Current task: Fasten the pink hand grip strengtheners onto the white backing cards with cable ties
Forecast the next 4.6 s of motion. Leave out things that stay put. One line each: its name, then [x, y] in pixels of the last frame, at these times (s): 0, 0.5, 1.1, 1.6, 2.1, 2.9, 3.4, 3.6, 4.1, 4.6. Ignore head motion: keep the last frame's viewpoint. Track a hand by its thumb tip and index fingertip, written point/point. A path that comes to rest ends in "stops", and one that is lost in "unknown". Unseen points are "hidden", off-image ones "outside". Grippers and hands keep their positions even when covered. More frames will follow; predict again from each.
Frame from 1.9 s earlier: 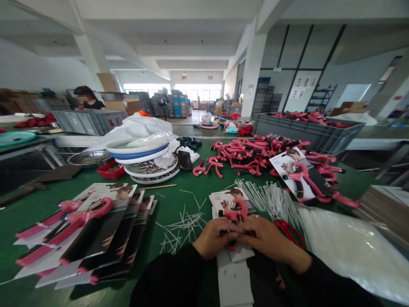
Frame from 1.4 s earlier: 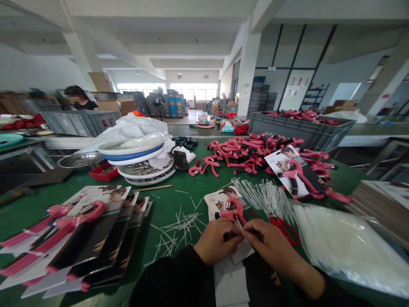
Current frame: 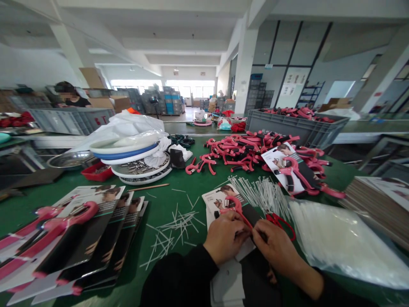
white and black printed backing card: [244, 233] [247, 231] [246, 225] [247, 226] [247, 227] [245, 224] [247, 224] [249, 227] [242, 226] [241, 226]
red-handled scissors: [278, 221] [278, 221] [278, 221] [278, 221] [278, 221] [278, 221] [278, 221] [278, 221] [276, 222] [273, 237]
left hand: [250, 233]/[251, 233] [245, 240]/[244, 236] [246, 238]/[246, 236] [247, 243]/[252, 237] [249, 252]/[252, 232] [249, 254]/[253, 237] [248, 253]/[252, 239] [247, 255]/[250, 241] [227, 241]/[233, 222] [233, 231]/[234, 231]
right hand: [254, 229]/[259, 241] [257, 233]/[255, 236] [259, 232]/[255, 235] [257, 235]/[251, 230] [257, 237]/[250, 236] [262, 237]/[260, 239] [259, 239]/[259, 242] [267, 240]/[263, 241] [283, 228]/[279, 223] [294, 240]/[285, 235]

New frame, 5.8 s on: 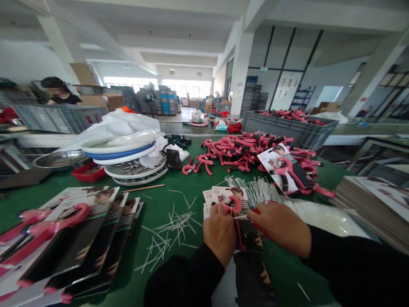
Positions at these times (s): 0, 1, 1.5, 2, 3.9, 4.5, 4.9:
pink and black hand grip strengthener: [232, 211] [232, 213] [231, 213] [231, 213] [60, 213] stops
white and black printed backing card: [237, 223] [236, 226] [232, 225] [230, 227] [75, 221] stops
red-handled scissors: [253, 216] [246, 211] [249, 221] [244, 235] [285, 215] [296, 233] [296, 233]
white and black printed backing card: [238, 269] [238, 269] [238, 269] [238, 269] [238, 269] [226, 219] [223, 220]
left hand: [229, 220]/[231, 220] [229, 221]/[231, 222] [216, 208]/[219, 212] [219, 230]/[217, 227] [178, 237]/[173, 222] [212, 203]/[207, 203] [209, 200]/[203, 205]
right hand: [259, 218]/[253, 217] [246, 212]/[243, 212] [256, 218]/[253, 218] [250, 252]/[243, 231] [273, 218]/[266, 212] [261, 195]/[265, 198] [256, 191]/[257, 188]

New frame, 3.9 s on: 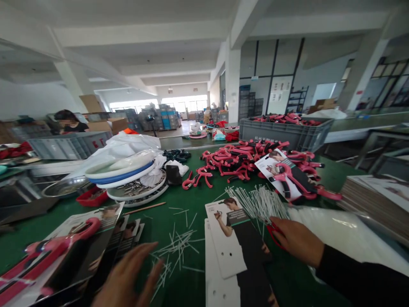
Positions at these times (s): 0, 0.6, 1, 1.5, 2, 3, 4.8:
red-handled scissors: [273, 231] [279, 252] stops
white and black printed backing card: [235, 238] [227, 236] [225, 237] [227, 240] [233, 247] [234, 248] [231, 243]
white cable tie: hidden hidden hidden [270, 216] [264, 232] [262, 237] hidden
left hand: [175, 262]/[171, 244] [212, 218]/[208, 219] [208, 216]/[202, 222] [218, 221]/[216, 220] [226, 237]/[214, 218] [230, 242]/[218, 219] [225, 232]/[224, 220]
right hand: [276, 230]/[269, 223] [262, 205]/[267, 208] [257, 201]/[258, 198] [268, 205]/[270, 211] [259, 214]/[260, 221] [253, 243]/[247, 241] [224, 229]/[222, 235]

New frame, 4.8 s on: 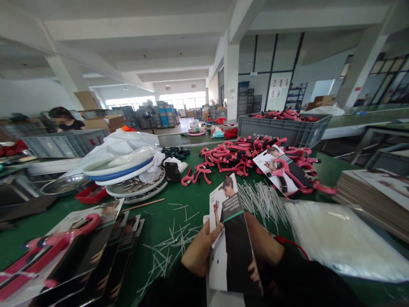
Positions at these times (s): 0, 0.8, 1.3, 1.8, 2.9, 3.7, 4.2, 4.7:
white and black printed backing card: [229, 236] [198, 237] [225, 239] [230, 232] [223, 228] [222, 239] [225, 233] [226, 233]
white cable tie: hidden hidden hidden hidden hidden [260, 205] [265, 196] [255, 223]
left hand: [224, 225]/[223, 214] [207, 224]/[215, 218] [216, 225]/[217, 214] [215, 217]/[214, 207] [208, 215]/[204, 206] [213, 246]/[202, 218] [218, 241]/[209, 223] [220, 242]/[213, 226]
right hand: [223, 222]/[220, 228] [222, 241]/[224, 244] [227, 235]/[226, 238] [242, 201]/[238, 202] [247, 217]/[243, 214] [256, 195]/[258, 192] [261, 192]/[263, 197] [258, 218]/[261, 221]

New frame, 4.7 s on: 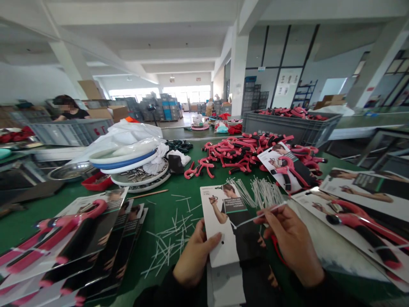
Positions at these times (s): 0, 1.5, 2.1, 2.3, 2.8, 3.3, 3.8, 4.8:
white and black printed backing card: [228, 225] [243, 235] [241, 231] [242, 231] [250, 226] [251, 227] [251, 230] [233, 235]
white cable tie: [258, 217] [256, 250] [208, 233] [215, 232] [234, 229] [260, 247] [255, 249] [218, 246]
left hand: [222, 232]/[215, 218] [235, 259]/[232, 253] [220, 234]/[212, 231] [223, 236]/[219, 237] [235, 234]/[241, 236] [260, 237]/[259, 244] [257, 241]/[254, 252] [222, 248]/[223, 252]
right hand: [262, 211]/[265, 215] [252, 247]/[254, 253] [245, 267]/[243, 247] [241, 271]/[237, 244] [265, 255]/[257, 236] [271, 253]/[262, 234] [266, 259]/[257, 239] [235, 273]/[226, 254]

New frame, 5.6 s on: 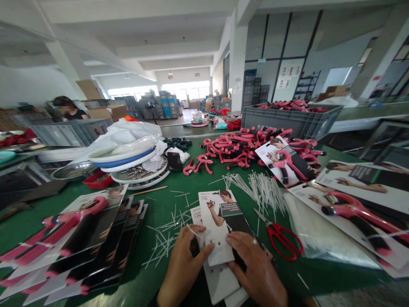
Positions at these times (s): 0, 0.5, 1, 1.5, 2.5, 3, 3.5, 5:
white and black printed backing card: [224, 227] [228, 225] [231, 225] [235, 225] [234, 230] [231, 242] [231, 242] [234, 244]
white cable tie: [194, 232] [197, 229] [202, 222] [205, 216] [195, 223] hidden hidden [204, 236]
pink and black hand grip strengthener: hidden [242, 164] [242, 164] [241, 163] [239, 170] [230, 207] [237, 213] [230, 227]
right hand: [235, 259]/[225, 239] [259, 192]/[257, 190] [244, 182]/[245, 179] [246, 167]/[248, 164] [255, 155]/[256, 164] [256, 231]/[249, 226] [250, 225]/[242, 205] [235, 228]/[234, 232]

